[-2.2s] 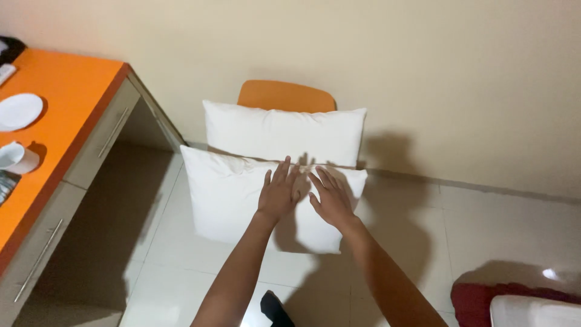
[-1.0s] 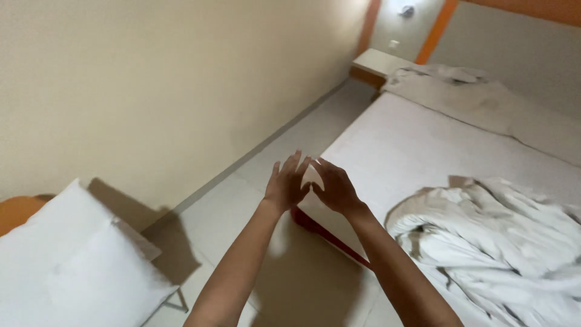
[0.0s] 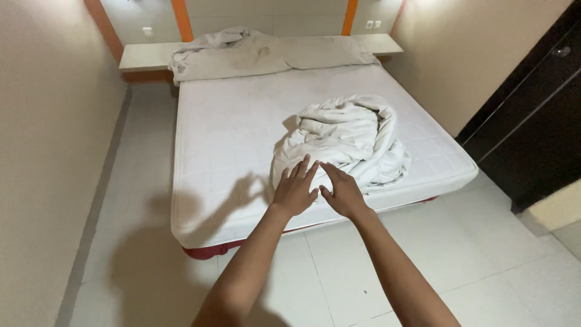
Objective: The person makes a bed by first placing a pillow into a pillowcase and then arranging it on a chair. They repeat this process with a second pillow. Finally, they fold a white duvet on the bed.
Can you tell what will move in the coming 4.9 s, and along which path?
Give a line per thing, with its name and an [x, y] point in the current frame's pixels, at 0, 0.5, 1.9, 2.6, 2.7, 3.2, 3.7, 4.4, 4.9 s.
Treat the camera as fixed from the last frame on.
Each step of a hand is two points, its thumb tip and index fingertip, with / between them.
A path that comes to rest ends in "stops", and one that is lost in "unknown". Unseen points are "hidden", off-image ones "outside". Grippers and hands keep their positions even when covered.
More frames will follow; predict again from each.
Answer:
white duvet: [343, 145] [343, 145] [343, 145] [327, 152] [326, 159] [314, 173] [315, 166] [319, 152] [318, 153]
left hand: [315, 192]/[316, 161] [322, 174]/[324, 145] [330, 113]/[337, 91] [328, 120]/[328, 115] [325, 126]/[324, 121] [307, 132]/[306, 128] [325, 118]/[334, 103] [329, 121]/[334, 102] [329, 123]/[333, 112]
right hand: [321, 188]/[322, 162] [327, 166]/[330, 142] [343, 118]/[354, 97] [349, 112]/[369, 90] [345, 115]/[364, 92] [341, 132]/[347, 127] [328, 133]/[333, 130] [318, 138]/[347, 124] [328, 136]/[344, 130]

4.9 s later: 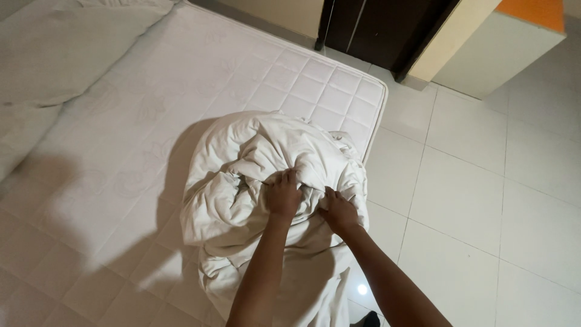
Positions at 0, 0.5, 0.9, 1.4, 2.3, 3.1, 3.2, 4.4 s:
white duvet: [275, 207] [276, 208] [298, 219] [321, 202] [305, 236] [308, 222] [316, 220] [295, 220]
left hand: [298, 189]/[293, 172] [289, 183]/[286, 173] [295, 204]/[293, 202] [312, 235]/[312, 227] [310, 266]/[305, 249] [297, 249]/[268, 236] [305, 251]/[276, 235] [313, 251]/[272, 229]
right hand: [318, 211]/[327, 187] [327, 221]/[320, 205] [336, 230]/[329, 219] [355, 245]/[350, 203] [329, 256]/[316, 220] [321, 251]/[310, 215] [326, 248]/[316, 213] [321, 250]/[314, 205]

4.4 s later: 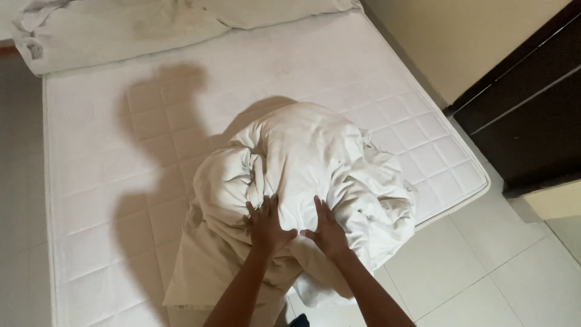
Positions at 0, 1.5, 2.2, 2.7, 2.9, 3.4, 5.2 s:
white duvet: [295, 200] [298, 224] [283, 204] [293, 204] [290, 198] [290, 184] [391, 139]
left hand: [295, 233]/[274, 196] [255, 204]/[227, 178] [271, 211]/[242, 176] [262, 208]/[243, 174] [262, 209]/[252, 178] [266, 212]/[265, 195] [324, 173]/[344, 161]
right hand: [302, 236]/[319, 198] [260, 278]/[262, 259] [288, 190]/[275, 165] [287, 197]/[281, 186] [285, 208]/[284, 191] [292, 209]/[289, 196] [340, 207]/[361, 187]

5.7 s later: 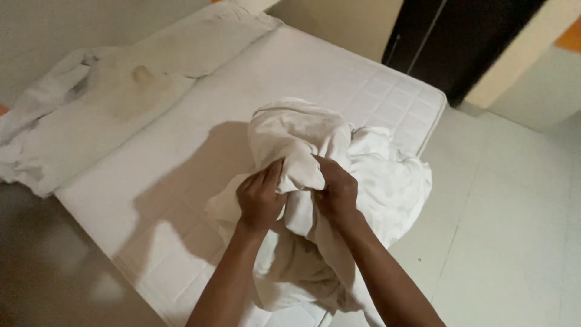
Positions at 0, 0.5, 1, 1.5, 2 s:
white duvet: [318, 191] [321, 214] [311, 221] [303, 222] [311, 226]
left hand: [283, 179]/[282, 156] [288, 211]/[287, 184] [287, 226]/[280, 197] [291, 259]/[289, 218] [291, 243]/[301, 219]
right hand: [313, 177]/[311, 152] [313, 211]/[310, 184] [284, 269]/[303, 218] [310, 249]/[316, 212] [320, 267]/[316, 228]

